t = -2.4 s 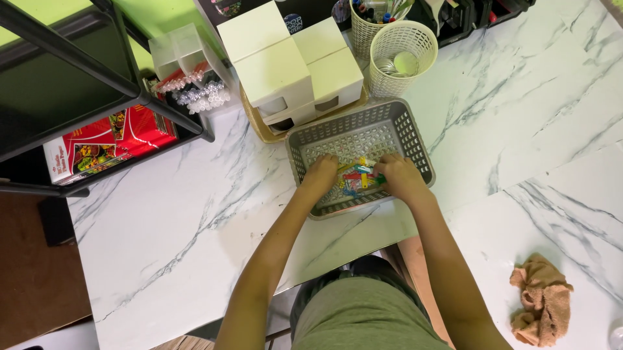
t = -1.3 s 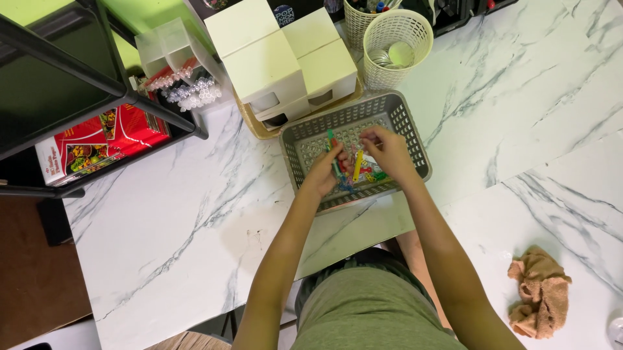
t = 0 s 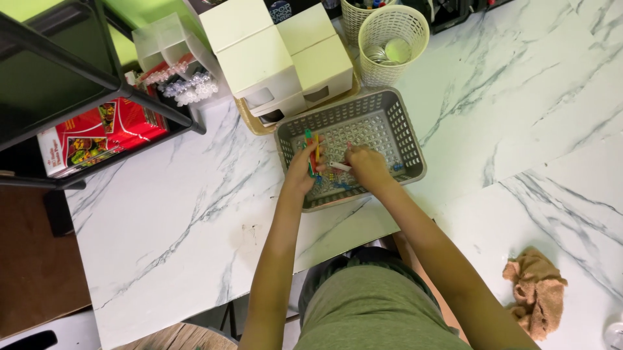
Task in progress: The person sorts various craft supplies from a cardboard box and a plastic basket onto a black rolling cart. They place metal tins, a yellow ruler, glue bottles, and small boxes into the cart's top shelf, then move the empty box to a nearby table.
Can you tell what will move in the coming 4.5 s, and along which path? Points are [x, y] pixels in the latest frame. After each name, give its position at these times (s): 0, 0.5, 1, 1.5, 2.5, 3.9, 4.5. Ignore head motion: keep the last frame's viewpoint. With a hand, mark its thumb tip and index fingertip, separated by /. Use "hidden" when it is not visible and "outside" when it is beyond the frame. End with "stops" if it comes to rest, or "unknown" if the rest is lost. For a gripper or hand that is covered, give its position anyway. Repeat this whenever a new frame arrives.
bundle of colorful plastic fastener strips: [313, 156] [313, 160] [321, 162] [322, 160] [337, 151] [355, 72] [338, 171]
left hand: [315, 142]/[323, 138] [310, 145]/[317, 140] [317, 145]/[320, 138] [321, 144]/[317, 132] [356, 150]/[351, 143] [373, 61]/[373, 55] [345, 139]/[347, 139]
right hand: [350, 173]/[349, 165] [360, 170]/[358, 159] [358, 154]/[366, 151] [337, 157]/[341, 153] [357, 156]/[353, 139] [374, 103]/[387, 32] [337, 177]/[319, 131]

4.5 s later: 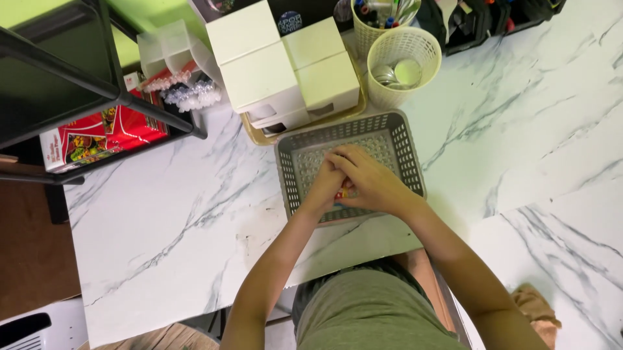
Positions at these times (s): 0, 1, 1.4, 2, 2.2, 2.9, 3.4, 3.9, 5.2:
bundle of colorful plastic fastener strips: [343, 192] [316, 183] [313, 186] [309, 186] [301, 187] [283, 190] [286, 190] [294, 186] [299, 187]
handful of small binder clips: hidden hidden [357, 160] [358, 164] [357, 165] hidden hidden [330, 172] [334, 199]
left hand: [353, 161]/[354, 160] [332, 177]/[323, 192] [328, 179]/[320, 193] [323, 178]/[317, 193] [313, 175]/[311, 190] [293, 175]/[292, 190] [294, 176]/[294, 191] [308, 179]/[308, 184] [312, 181]/[313, 185]
right hand: [342, 201]/[328, 155] [375, 190]/[376, 186] [361, 165]/[356, 153] [358, 173]/[352, 160] [358, 169]/[355, 158] [324, 192]/[315, 185] [326, 194]/[324, 192] [331, 154]/[326, 160] [339, 203]/[329, 199]

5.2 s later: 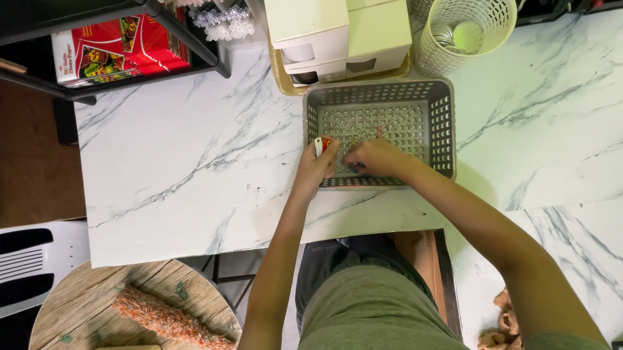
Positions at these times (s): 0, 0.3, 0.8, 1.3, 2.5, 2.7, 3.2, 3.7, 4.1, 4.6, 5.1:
bundle of colorful plastic fastener strips: [321, 147] [323, 147] [324, 148] [325, 148] [349, 133] [329, 134] [240, 135] outside outside hidden hidden
handful of small binder clips: [354, 166] [358, 161] [365, 152] [372, 142] [376, 140] [369, 141] [275, 123] outside hidden hidden hidden
left hand: [337, 142]/[336, 147] [337, 143]/[337, 148] [338, 143]/[339, 147] [338, 145]/[337, 148] [368, 136]/[363, 127] [340, 127]/[343, 127] [234, 119]/[238, 100] outside outside outside outside
right hand: [358, 171]/[348, 166] [358, 167]/[357, 163] [358, 170]/[351, 164] [359, 156]/[358, 151] [375, 122]/[365, 127] [366, 128]/[356, 134] [266, 140]/[261, 140] outside outside outside outside

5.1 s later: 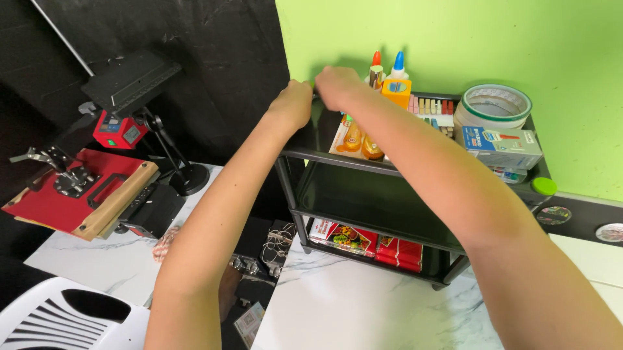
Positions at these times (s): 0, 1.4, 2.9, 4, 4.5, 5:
left hand: [299, 106]/[305, 95] [323, 122]/[312, 108] outside outside outside outside
right hand: [328, 98]/[327, 95] [336, 103]/[334, 97] outside outside outside outside

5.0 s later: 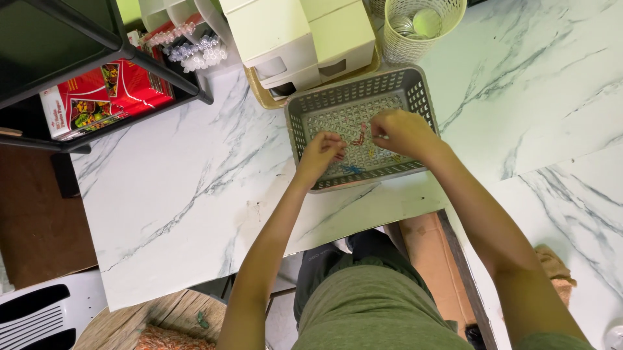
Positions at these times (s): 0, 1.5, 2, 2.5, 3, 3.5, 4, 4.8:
bunch of green and mixed paper clips: [358, 139] [140, 123] outside outside outside hidden hidden hidden
left hand: [336, 142]/[338, 138] [138, 124]/[132, 117] outside outside outside outside [213, 199]/[216, 186] [362, 151]/[358, 134]
right hand: [374, 141]/[378, 133] [159, 116]/[143, 102] outside outside outside outside [295, 178]/[276, 156] [416, 157]/[418, 151]

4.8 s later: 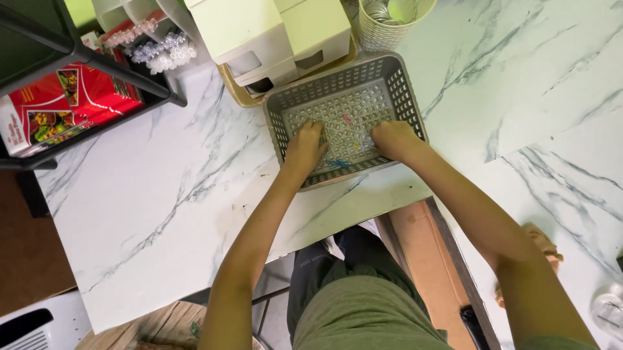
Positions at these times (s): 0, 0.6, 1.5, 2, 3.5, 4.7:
blue paper clips: [340, 163] [340, 163] [336, 161] [331, 159] [234, 172] outside
pink paper clips: [347, 118] [347, 118] [342, 117] [343, 117] [287, 142] hidden
left hand: [328, 146]/[322, 129] [323, 150]/[327, 140] [334, 167]/[339, 159] [333, 166]/[335, 160] [253, 168]/[249, 163] outside
right hand: [381, 148]/[383, 142] [359, 141]/[356, 142] [344, 122]/[341, 114] [348, 122]/[346, 118] [290, 150]/[288, 147] outside

